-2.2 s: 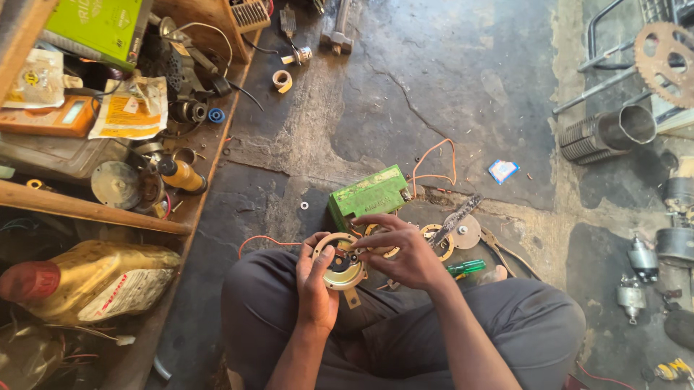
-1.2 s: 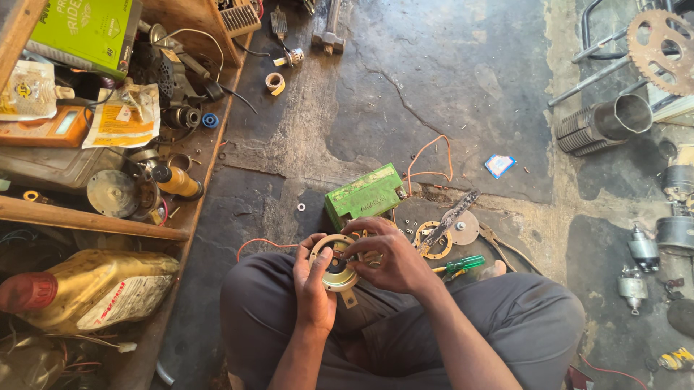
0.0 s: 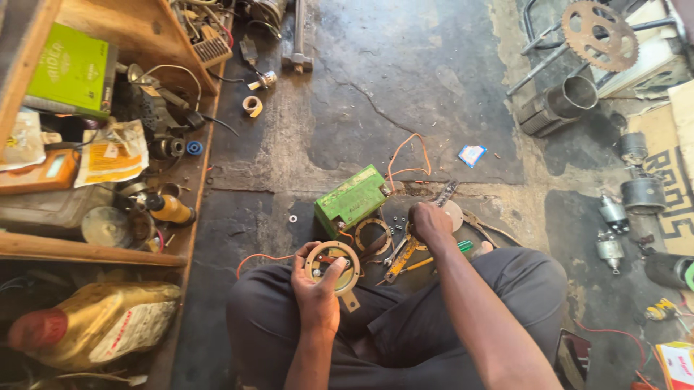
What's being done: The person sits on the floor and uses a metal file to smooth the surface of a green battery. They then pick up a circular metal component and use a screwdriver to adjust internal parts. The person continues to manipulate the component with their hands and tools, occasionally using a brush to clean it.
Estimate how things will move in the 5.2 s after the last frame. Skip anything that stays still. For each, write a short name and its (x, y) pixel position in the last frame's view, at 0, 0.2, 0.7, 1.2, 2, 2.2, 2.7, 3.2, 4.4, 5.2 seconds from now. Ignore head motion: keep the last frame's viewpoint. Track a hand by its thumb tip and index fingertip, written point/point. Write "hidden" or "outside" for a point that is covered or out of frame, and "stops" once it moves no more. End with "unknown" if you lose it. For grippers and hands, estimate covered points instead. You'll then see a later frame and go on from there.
round brass horn housing with bracket: (332, 268) (331, 268) (334, 267) (345, 268) (348, 267) (349, 267) (349, 265) (348, 264) (340, 268) (343, 269)
small flat metal contact strip: hidden hidden (407, 193) (367, 246) (349, 255) (350, 256) (354, 259) (350, 257) (340, 260) (344, 261)
small steel spanner: (397, 250) (397, 250) (397, 250) hidden hidden hidden hidden hidden hidden (397, 223)
left hand: (341, 261)/(320, 244) (340, 262)/(318, 244) (329, 252)/(321, 243) (326, 250)/(334, 243) (327, 248)/(339, 242) (330, 248)/(338, 242) (339, 251)/(337, 241) (351, 256)/(338, 239) stops
right hand: (417, 225)/(413, 220) (414, 225)/(411, 220) (425, 198)/(422, 189) (383, 252)/(382, 245) (362, 260)/(366, 250) (360, 264)/(365, 254) (359, 270)/(362, 252) (358, 267)/(359, 251) (398, 246)/(390, 239) (403, 214)/(406, 204)

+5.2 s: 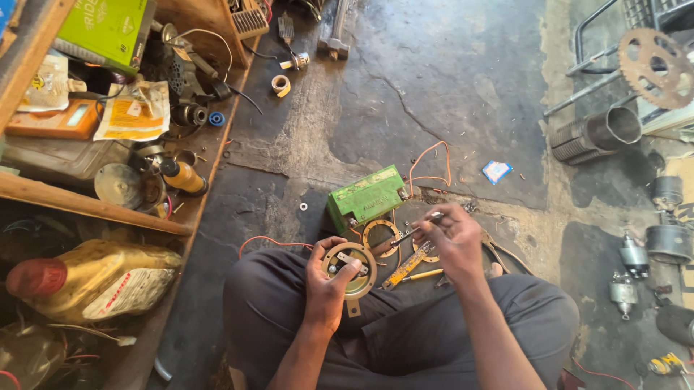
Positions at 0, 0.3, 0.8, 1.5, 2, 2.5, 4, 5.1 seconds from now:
round brass horn housing with bracket: (349, 270) (352, 269) (357, 269) (362, 270) (361, 270) (360, 272) (346, 265) (332, 281)
small steel spanner: (411, 232) (393, 247) (387, 249) (387, 250) (430, 219) hidden (394, 253) (394, 253)
green-handled screwdriver with yellow shaft: (434, 273) (434, 273) (434, 273) (434, 273) (434, 273) (434, 273) (535, 305) (420, 306)
left hand: (357, 262)/(345, 242) (361, 261)/(348, 240) (366, 265)/(354, 241) (373, 267)/(360, 242) (374, 268)/(359, 240) (370, 269)/(351, 236) (348, 261)/(328, 230) (328, 274)/(331, 237)
right hand: (419, 224)/(424, 214) (400, 243)/(406, 233) (387, 244)/(396, 231) (389, 240)/(392, 223) (417, 223)/(422, 207) (401, 248)/(397, 237) (531, 307)/(523, 300) (442, 324)/(423, 299)

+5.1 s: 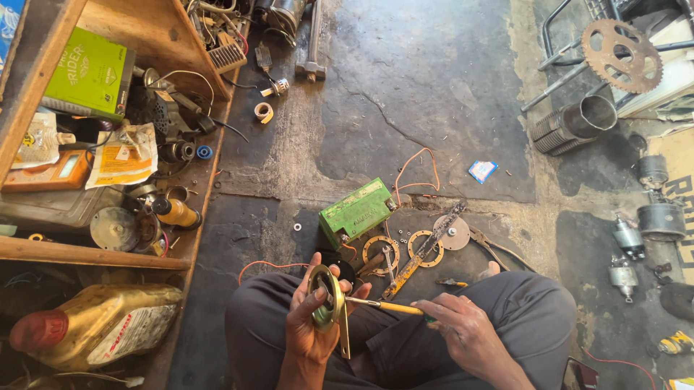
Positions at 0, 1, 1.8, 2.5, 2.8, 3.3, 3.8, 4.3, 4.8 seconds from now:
green-handled screwdriver with yellow shaft: (418, 312) (417, 288) (400, 284) stops
left hand: (320, 290)/(322, 253) (326, 296)/(316, 249) (335, 290)/(309, 248) (331, 290)/(309, 249) (334, 290)/(312, 250) (334, 290)/(311, 249) (326, 288)/(314, 252) (318, 286)/(311, 251) (315, 283)/(305, 251)
right hand: (440, 327)/(418, 304) (433, 297)/(435, 275) (422, 284)/(411, 273) (416, 289)/(412, 264) (414, 284)/(406, 269) (411, 286)/(404, 271) (417, 282)/(414, 264) (417, 286)/(419, 272) (416, 280)/(416, 274)

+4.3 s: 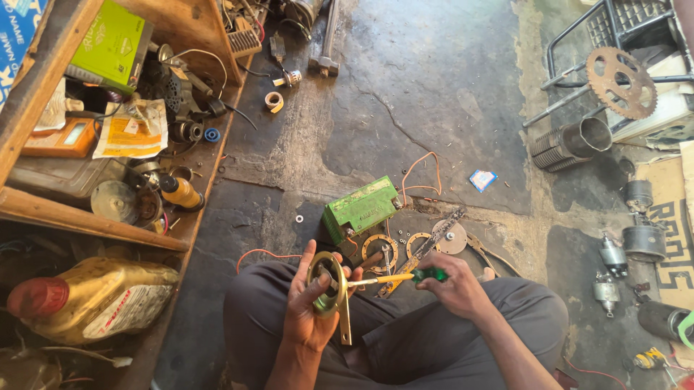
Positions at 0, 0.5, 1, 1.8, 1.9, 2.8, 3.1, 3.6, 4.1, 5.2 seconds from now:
round brass horn housing with bracket: (325, 283) (323, 279) (337, 283) (343, 283) (344, 283) (360, 282) (369, 283) (361, 275) stops
small flat metal contact strip: (338, 279) (339, 277) (340, 276) (344, 275) (346, 276) (364, 274) (372, 276) hidden hidden hidden
green-handled screwdriver with yellow shaft: (414, 276) (411, 277) (415, 272) (427, 277) (427, 277) (453, 270) stops
left hand: (323, 276)/(314, 242) (320, 273)/(308, 241) (344, 280)/(316, 234) (352, 276)/(335, 245) (350, 275)/(336, 247) (371, 278)/(352, 255) (379, 281)/(359, 260) (374, 277)/(356, 264) (370, 276)/(357, 262) (366, 275)/(354, 252)
right hand: (416, 285)/(419, 271) (416, 279)/(415, 274) (415, 279)/(415, 264) (439, 261)/(436, 263) (436, 261)/(436, 262) (409, 246)/(411, 242) (412, 241)/(411, 239) (376, 274)/(380, 266) (372, 275)/(376, 267) (374, 268)/(373, 263)

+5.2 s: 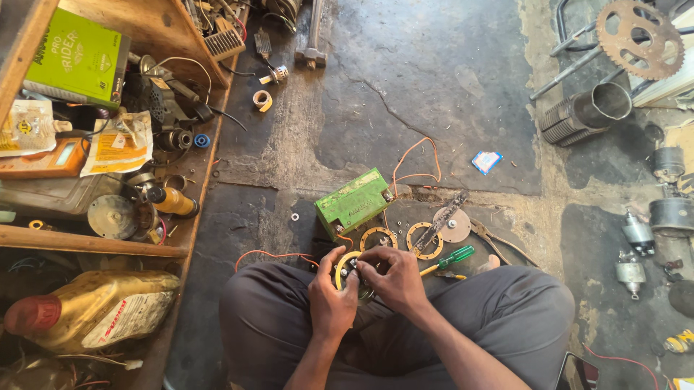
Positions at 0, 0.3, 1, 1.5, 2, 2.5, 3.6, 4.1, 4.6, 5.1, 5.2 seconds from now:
round brass horn housing with bracket: (352, 273) (355, 276) (354, 279) (353, 280) (362, 277) (372, 274) (359, 270) stops
left hand: (354, 272)/(341, 249) (351, 270)/(348, 253) (356, 275)/(351, 256) (353, 275)/(349, 257) (371, 283)/(377, 267) (392, 309)/(403, 289) (356, 272)/(358, 251) (354, 269)/(350, 247) stops
right hand: (362, 264)/(362, 259) (370, 255)/(368, 253) (378, 249)/(375, 246) (381, 244)/(380, 245) (370, 252)/(360, 263) (373, 251)/(355, 260) (388, 268)/(373, 260) (383, 266)/(369, 262) stops

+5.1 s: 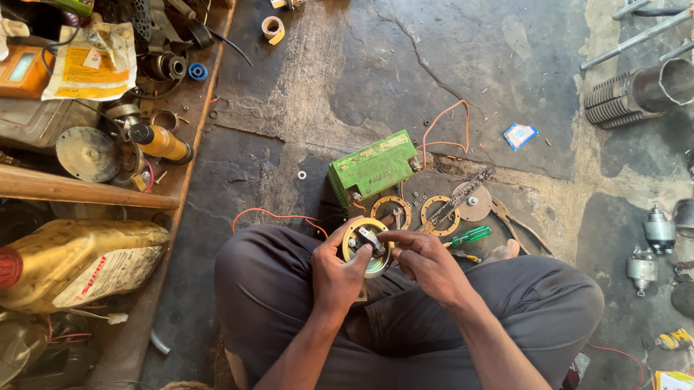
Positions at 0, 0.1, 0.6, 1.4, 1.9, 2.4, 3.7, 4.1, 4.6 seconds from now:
right hand: (397, 254)/(378, 239) (397, 252)/(378, 238) (420, 224)/(409, 214) (392, 237)/(391, 224) (387, 243)/(387, 230) (381, 244)/(382, 235) stops

